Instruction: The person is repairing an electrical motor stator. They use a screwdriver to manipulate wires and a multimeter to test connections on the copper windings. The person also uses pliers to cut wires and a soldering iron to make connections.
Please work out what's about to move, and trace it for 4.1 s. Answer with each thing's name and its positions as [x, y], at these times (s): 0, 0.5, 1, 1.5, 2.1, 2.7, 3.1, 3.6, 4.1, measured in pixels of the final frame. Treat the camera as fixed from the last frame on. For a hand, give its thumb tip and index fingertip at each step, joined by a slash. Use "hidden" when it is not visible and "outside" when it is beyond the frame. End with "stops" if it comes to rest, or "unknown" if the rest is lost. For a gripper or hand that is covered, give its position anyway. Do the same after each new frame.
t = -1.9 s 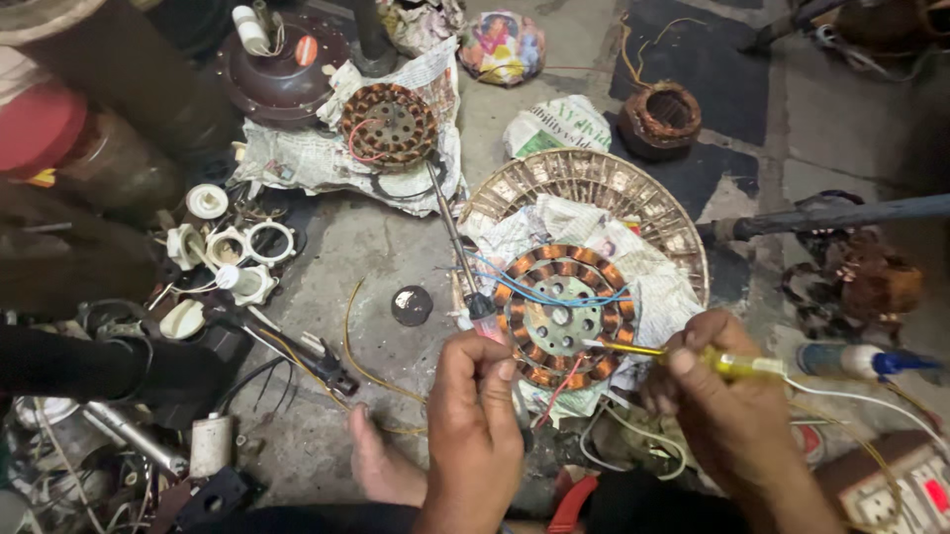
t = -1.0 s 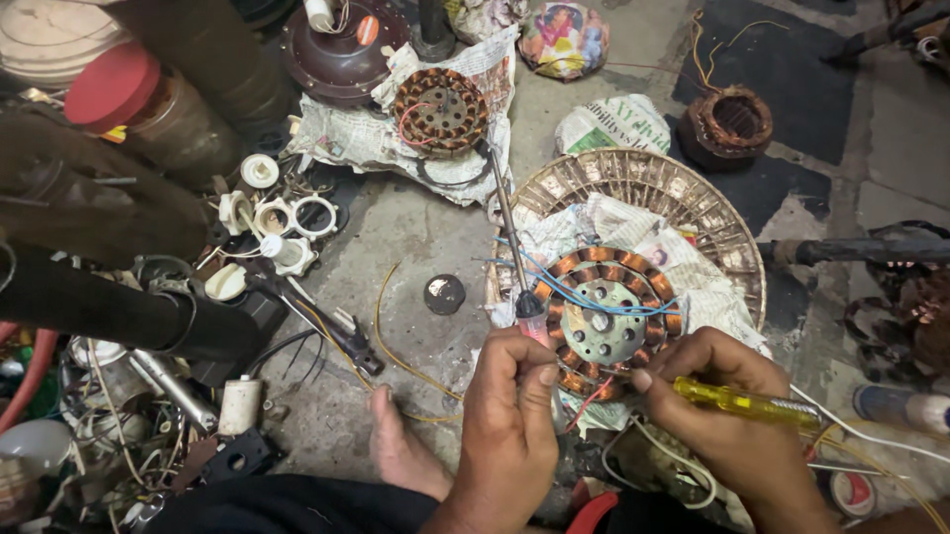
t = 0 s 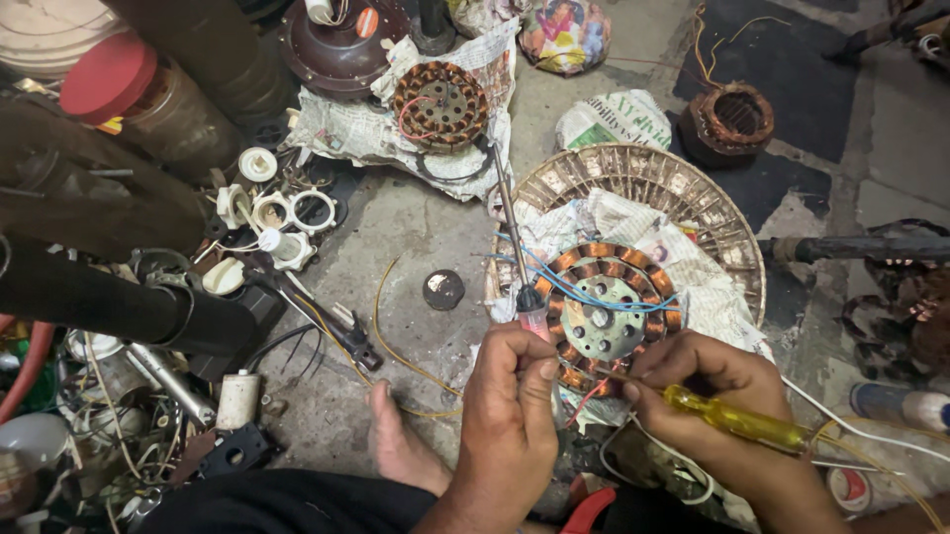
yellow-handled screwdriver: [712, 412] [708, 407] [709, 410] [718, 416] [690, 430] [942, 458] [879, 472] [806, 489] [790, 341]
soldering iron with red light: [527, 298] [523, 297] [523, 297] [525, 298] [526, 299] [488, 314] [586, 350] [771, 377] [768, 269]
left hand: [547, 357]/[544, 359] [544, 357]/[540, 356] [542, 359]/[539, 361] [542, 362]/[538, 360] [544, 362]/[540, 361] [517, 369]/[512, 366] [606, 422]/[590, 417] [602, 413]/[600, 410] [524, 301]/[535, 266]
right hand: [631, 395]/[650, 398] [629, 394]/[649, 396] [627, 393]/[648, 399] [634, 396]/[661, 401] [620, 417]/[630, 416] [864, 399]/[813, 395] [608, 446]/[605, 419] [724, 454]/[707, 413] [710, 337]/[716, 309]

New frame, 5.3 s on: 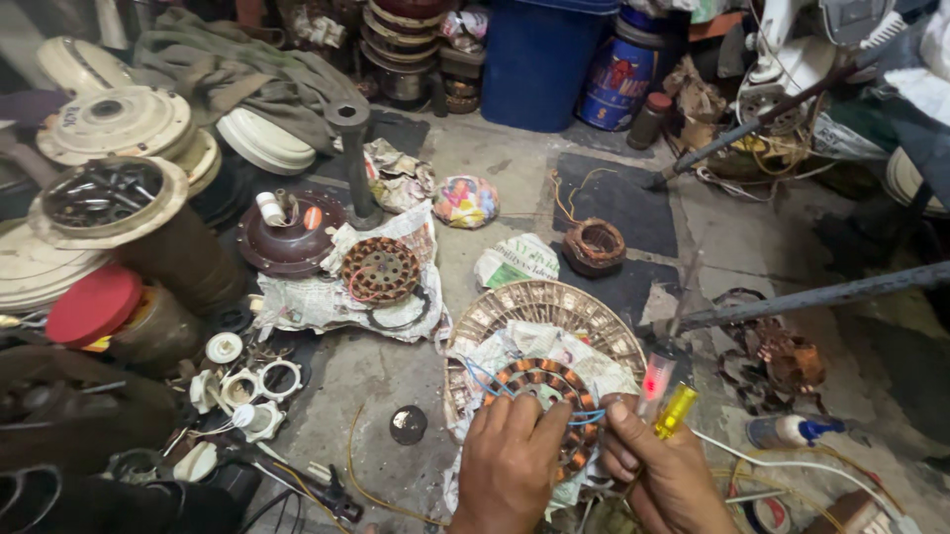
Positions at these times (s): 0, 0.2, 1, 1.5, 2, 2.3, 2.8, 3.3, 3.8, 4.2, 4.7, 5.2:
yellow-handled screwdriver: [672, 414] [682, 410] [686, 435] [676, 451] [678, 452] [680, 447] [687, 442] [619, 444] [679, 451] [766, 466] [767, 482] outside
soldering iron with red light: [663, 352] [683, 348] [682, 390] [677, 387] [679, 384] [684, 380] [688, 376] [592, 392] [649, 397] [748, 398] [725, 405] [691, 493]
blue stator lead wires: [579, 417] [554, 403] [541, 398] [531, 403] [528, 408] [538, 414] [555, 409] [532, 403] [519, 402] [521, 389] stops
left hand: [554, 433]/[559, 409] [565, 433]/[556, 427] [489, 384]/[488, 389] [468, 371]/[477, 378] [450, 371]/[439, 365] [482, 410]/[480, 387] [487, 453]/[501, 441] [419, 415]/[412, 407] [447, 440]/[445, 431] [478, 355]/[468, 362] [507, 445]/[489, 413] [531, 467]/[535, 441]
right hand: [619, 407]/[614, 407] [626, 400]/[622, 396] [613, 419]/[607, 414] [618, 435]/[612, 425] [616, 437]/[614, 429] [619, 431]/[613, 424] [631, 422]/[626, 421] [565, 449]/[572, 440] [628, 444]/[634, 443] [717, 438]/[711, 440] [729, 463]/[710, 438] outside/[723, 519]

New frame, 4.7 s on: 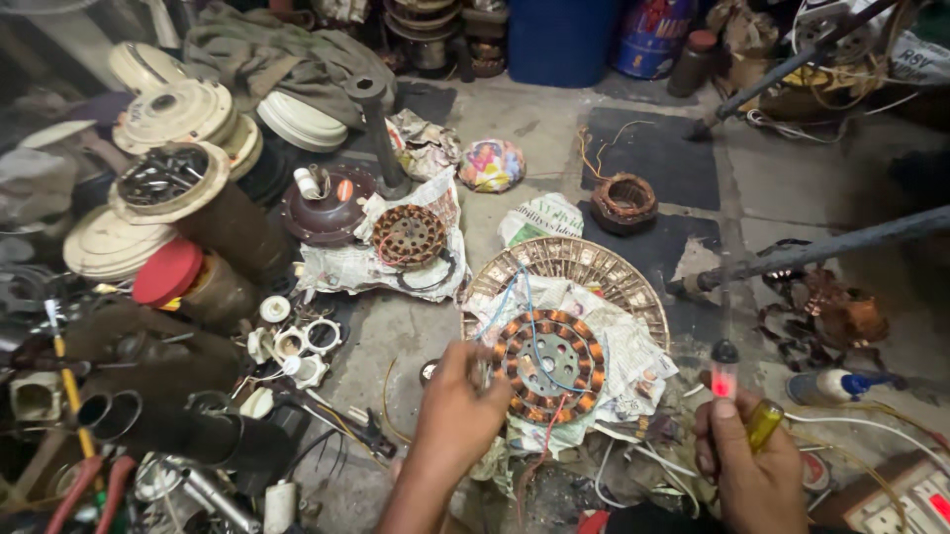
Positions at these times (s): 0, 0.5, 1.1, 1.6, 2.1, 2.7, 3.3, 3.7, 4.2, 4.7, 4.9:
yellow-handled screwdriver: [762, 426] [777, 525] [699, 520] [717, 463] [697, 341] [699, 327] [699, 327] [706, 349] [728, 349] [621, 376] [559, 363]
soldering iron with red light: [723, 353] [689, 438] [663, 436] [672, 384] [651, 295] [654, 270] [661, 278] [674, 315] hidden hidden hidden
small round dark flux tin: [430, 372] [430, 372] [430, 372] [430, 372] [430, 372] [430, 372] [430, 372] [441, 376] [429, 319] [482, 307] [478, 307]
left hand: [498, 384]/[485, 358] [507, 398]/[518, 379] [532, 527]/[522, 526] [493, 485]/[485, 486] [380, 331]/[387, 329] [423, 400]/[403, 367] [426, 396]/[414, 373] [436, 404]/[425, 369] [443, 339]/[417, 319] [503, 340]/[479, 291] [499, 342]/[474, 297]
right hand: [722, 407]/[709, 386] [729, 500]/[722, 464] [635, 520]/[636, 486] [667, 461]/[663, 458] [666, 340]/[668, 325] [670, 319]/[667, 304] [675, 318]/[680, 305] [684, 344]/[690, 342] [713, 328]/[734, 345] [578, 360]/[588, 348] [525, 348]/[530, 329]

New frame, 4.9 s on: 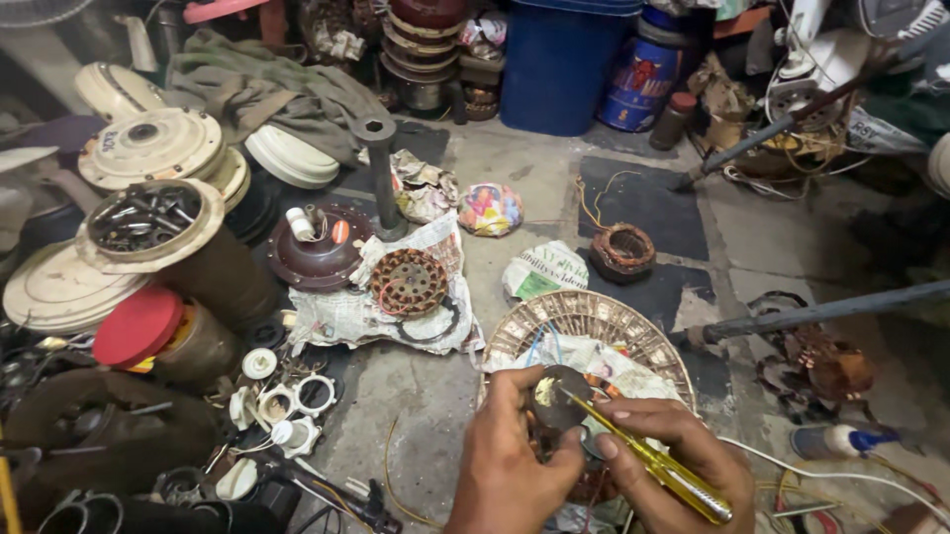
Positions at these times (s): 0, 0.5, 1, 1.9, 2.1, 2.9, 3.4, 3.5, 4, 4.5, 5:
yellow-handled screwdriver: [656, 464] [615, 465] [685, 429] [698, 516] [695, 514] [695, 518] [686, 525] [689, 526] [686, 523] [676, 513] [682, 509]
small round dark flux tin: [560, 396] [551, 400] [541, 387] [476, 357] [477, 359] [476, 361] [475, 359] [475, 360] [473, 360] stops
left hand: [576, 434]/[542, 377] [569, 435]/[535, 377] [561, 420]/[524, 367] [498, 381]/[454, 339] [499, 381]/[455, 339] [497, 381]/[456, 340] [496, 382]/[457, 341] [497, 383]/[455, 339] [495, 382]/[454, 340] stops
right hand: [609, 443]/[616, 420] [578, 442]/[588, 428] [671, 405]/[639, 406] [668, 510]/[667, 496] [664, 509]/[665, 496] [668, 515]/[671, 499] [664, 530]/[668, 511] [665, 529]/[668, 510] [659, 516]/[659, 512] [653, 490]/[656, 496] [659, 486]/[658, 498]

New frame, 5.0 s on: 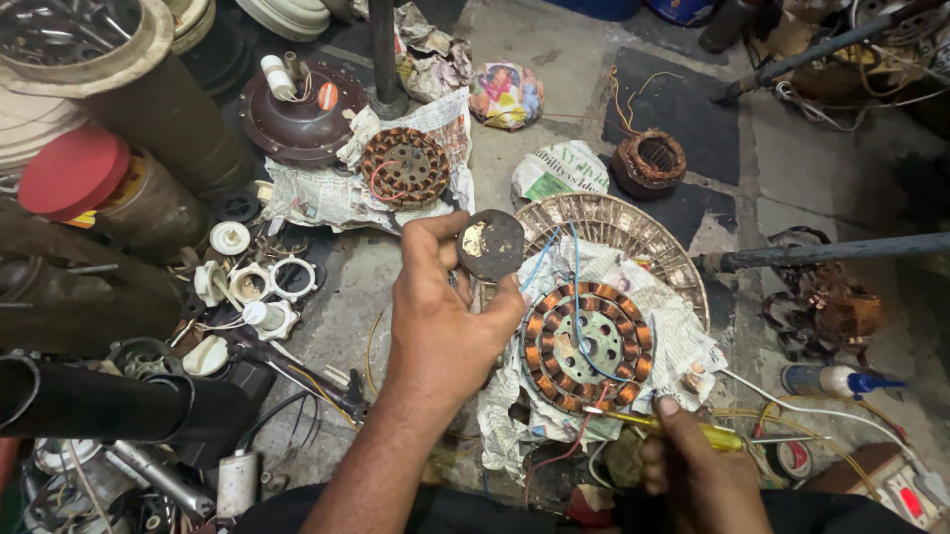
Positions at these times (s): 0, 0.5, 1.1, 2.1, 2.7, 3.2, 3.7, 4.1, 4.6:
yellow-handled screwdriver: [683, 432] [678, 430] [725, 436] [710, 415] [666, 408] [666, 409] [673, 414] [704, 413] [699, 412]
small round dark flux tin: [491, 243] [491, 245] [422, 288] [419, 325] stops
blue stator lead wires: [577, 311] [577, 311] [577, 311] [577, 311] [555, 286] [554, 282] [552, 281] [569, 286] [566, 295]
left hand: [510, 276]/[465, 222] [511, 280]/[464, 223] [442, 295]/[402, 276] [606, 380]/[613, 372] [643, 361]/[627, 351] [641, 362]/[626, 353] [634, 358]/[622, 351] [602, 374]/[613, 361] [515, 322]/[498, 316]
right hand: [664, 408]/[657, 419] [660, 407]/[655, 419] [713, 417]/[699, 421] [726, 438]/[707, 402] [682, 433]/[668, 400] [681, 432]/[668, 402] [687, 436]/[675, 404] [720, 432]/[709, 402] [710, 434]/[700, 408]

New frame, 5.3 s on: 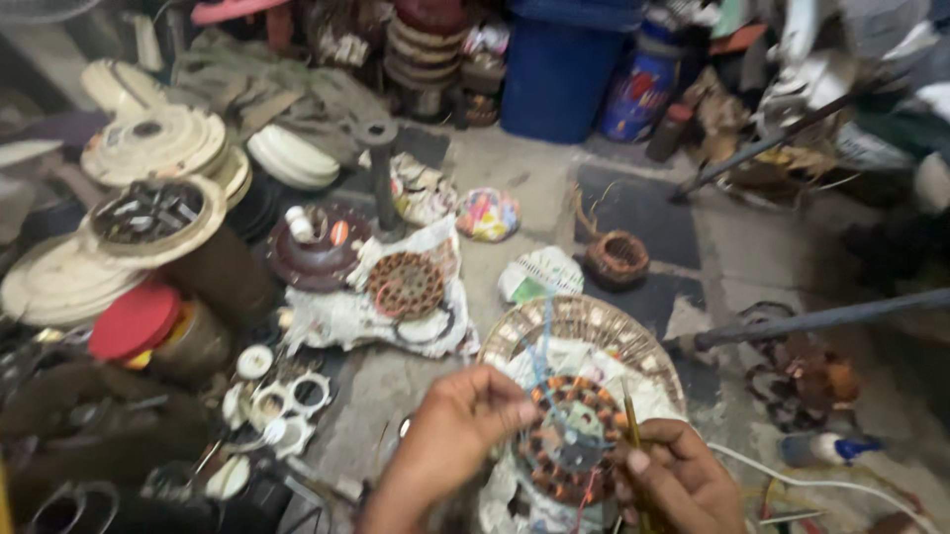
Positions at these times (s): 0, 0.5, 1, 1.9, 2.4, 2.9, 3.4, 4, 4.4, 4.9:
yellow-handled screwdriver: [635, 445] [639, 371] [597, 413] [605, 459] [610, 436] [604, 436] [607, 442] [607, 444] [610, 446] [659, 459]
blue stator lead wires: [542, 389] [574, 422] [563, 391] [557, 384] [556, 383] [558, 384] [556, 383] [555, 385] [558, 384] [545, 406]
left hand: [533, 411]/[525, 408] [553, 471]/[542, 458] [555, 401]/[557, 402] [544, 396]/[543, 381] [543, 396]/[539, 385] [548, 398]/[539, 393] [547, 398]/[537, 392] [547, 396]/[538, 389] [549, 399]/[539, 390] [526, 381]/[520, 367]
right hand: [636, 458]/[637, 434] [608, 374]/[622, 353] [570, 429]/[584, 405] [606, 440]/[602, 436] [617, 451]/[612, 429] [594, 453]/[607, 423] [599, 463]/[608, 431] [599, 462]/[609, 427] [600, 464]/[610, 430] [650, 440]/[663, 425]

